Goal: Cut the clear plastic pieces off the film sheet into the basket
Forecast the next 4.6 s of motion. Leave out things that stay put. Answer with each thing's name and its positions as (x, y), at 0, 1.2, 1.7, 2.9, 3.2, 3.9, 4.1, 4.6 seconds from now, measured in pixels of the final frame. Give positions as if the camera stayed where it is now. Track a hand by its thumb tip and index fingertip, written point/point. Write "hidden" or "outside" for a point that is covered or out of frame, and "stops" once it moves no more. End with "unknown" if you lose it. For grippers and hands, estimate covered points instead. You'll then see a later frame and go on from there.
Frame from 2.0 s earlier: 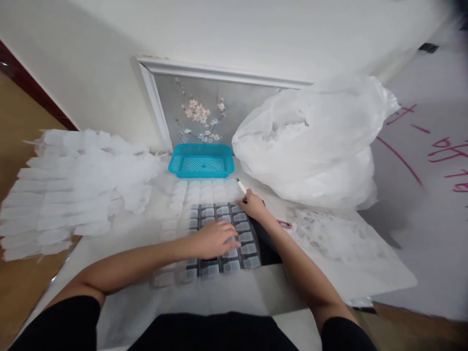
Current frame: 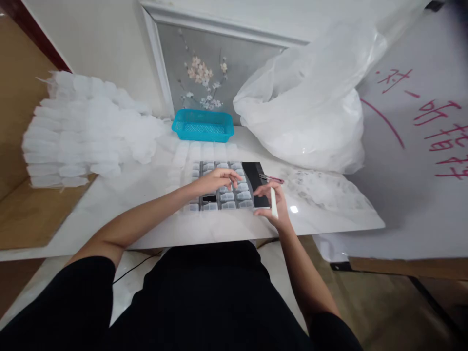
white craft knife: (273, 201) (279, 221) (273, 220) (270, 228) (270, 224) (267, 228) (288, 229) (267, 234)
left hand: (230, 183)/(243, 182) (251, 208)/(251, 205) (252, 190)/(253, 194) (240, 202)/(247, 198) (246, 207)/(250, 201) (247, 203)/(253, 202) (248, 209)/(253, 206) (245, 209)/(254, 206)
right hand: (253, 210)/(266, 189) (256, 211)/(263, 216) (256, 212)/(265, 216) (253, 209)/(257, 209) (254, 202)/(261, 208) (252, 204)/(261, 210) (274, 206)/(268, 206) (252, 216)/(257, 222)

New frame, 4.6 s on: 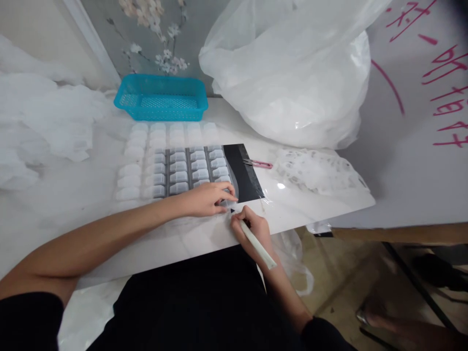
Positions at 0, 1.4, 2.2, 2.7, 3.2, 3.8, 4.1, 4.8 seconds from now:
white craft knife: (254, 241) (259, 231) (241, 224) (238, 221) (245, 222) (247, 220) (242, 217) (242, 213)
left hand: (226, 209)/(237, 204) (224, 205)/(224, 196) (224, 204)/(225, 191) (224, 204)/(226, 189) (230, 207)/(230, 202) (232, 212)/(232, 206) (227, 205)/(231, 204) (224, 203)/(222, 207)
right hand: (235, 219)/(242, 225) (237, 202)/(248, 210) (237, 204)/(247, 208) (232, 206)/(238, 209) (235, 203)/(243, 209) (239, 201)/(244, 204) (236, 200)/(229, 196) (240, 203)/(231, 192)

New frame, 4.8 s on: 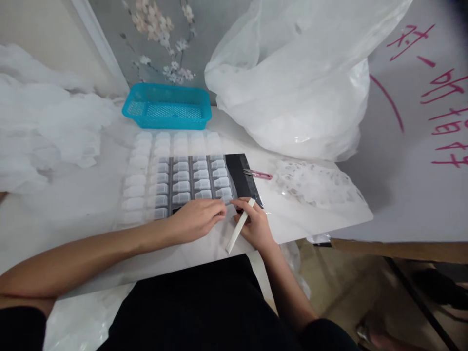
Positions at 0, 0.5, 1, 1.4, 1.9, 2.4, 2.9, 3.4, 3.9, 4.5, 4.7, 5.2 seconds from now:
white craft knife: (241, 225) (248, 236) (255, 255) (253, 262) (253, 255) (252, 249) (272, 239) (251, 246) (253, 242) (269, 250) (252, 232) (248, 229)
small clear plastic piece: hidden hidden hidden (237, 219) (231, 222) (226, 212) (221, 213) (221, 213) (215, 213) (220, 208) (225, 203) (225, 206)
left hand: (223, 215)/(221, 219) (229, 212)/(230, 215) (234, 210)/(246, 210) (233, 217)/(242, 218) (227, 223)/(234, 223) (220, 214)/(233, 215) (219, 218)/(232, 214) (219, 220)/(234, 215) (220, 223)/(221, 220) (220, 214)/(227, 207) (221, 210)/(219, 209) (220, 212)/(218, 213)
right hand: (239, 215)/(230, 204) (244, 217)/(249, 216) (235, 235)/(235, 232) (241, 237)/(234, 234) (237, 235)/(230, 230) (237, 232)/(232, 229) (245, 220)/(241, 214) (229, 219)/(227, 220) (231, 216)/(230, 216) (264, 216)/(252, 206) (232, 206)/(228, 201) (229, 212)/(220, 199)

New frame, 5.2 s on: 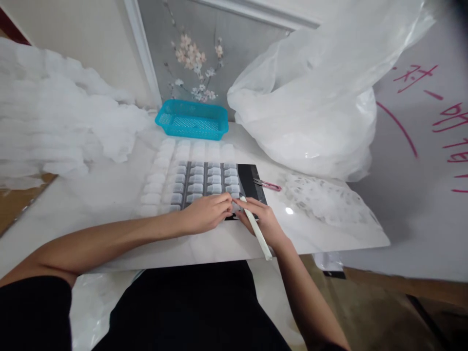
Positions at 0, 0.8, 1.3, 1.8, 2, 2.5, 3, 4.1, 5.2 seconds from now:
white craft knife: (256, 230) (254, 227) (251, 233) (251, 231) (251, 233) (249, 233) (249, 235) (254, 234) (242, 234)
left hand: (231, 211)/(229, 214) (227, 219)/(224, 222) (243, 206)/(244, 205) (237, 228)/(234, 216) (230, 218)/(231, 219) (229, 222)/(226, 221) (232, 221)/(232, 218) (233, 215)/(235, 213) (232, 229)/(228, 217)
right hand: (239, 213)/(232, 199) (244, 213)/(237, 208) (238, 219)/(235, 209) (240, 221)/(235, 214) (243, 218)/(233, 212) (240, 219)/(232, 213) (241, 219)/(232, 211) (240, 219)/(233, 211) (237, 221)/(229, 214)

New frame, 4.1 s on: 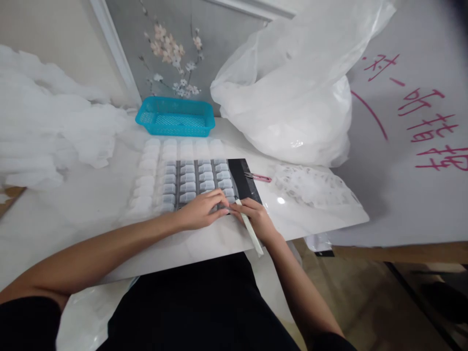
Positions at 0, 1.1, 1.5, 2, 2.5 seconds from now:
white craft knife: (249, 226) (237, 228) (239, 226) (247, 222) (252, 220)
left hand: (227, 210)/(229, 208) (227, 224)/(223, 213) (222, 215)/(219, 216) (218, 211)/(218, 217) (218, 209)/(217, 214)

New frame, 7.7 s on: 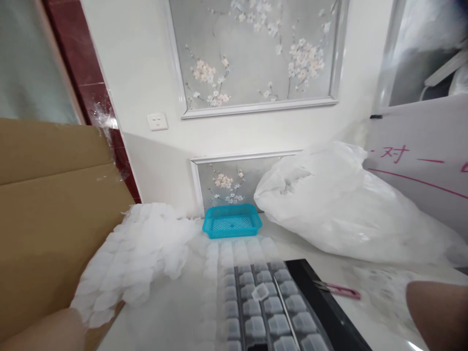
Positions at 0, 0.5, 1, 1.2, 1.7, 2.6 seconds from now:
white craft knife: (286, 312) (286, 312) (286, 312) (286, 312) (292, 316) (313, 263)
small clear plastic piece: (260, 292) (260, 292) (260, 292) (260, 292) (266, 291) (270, 246)

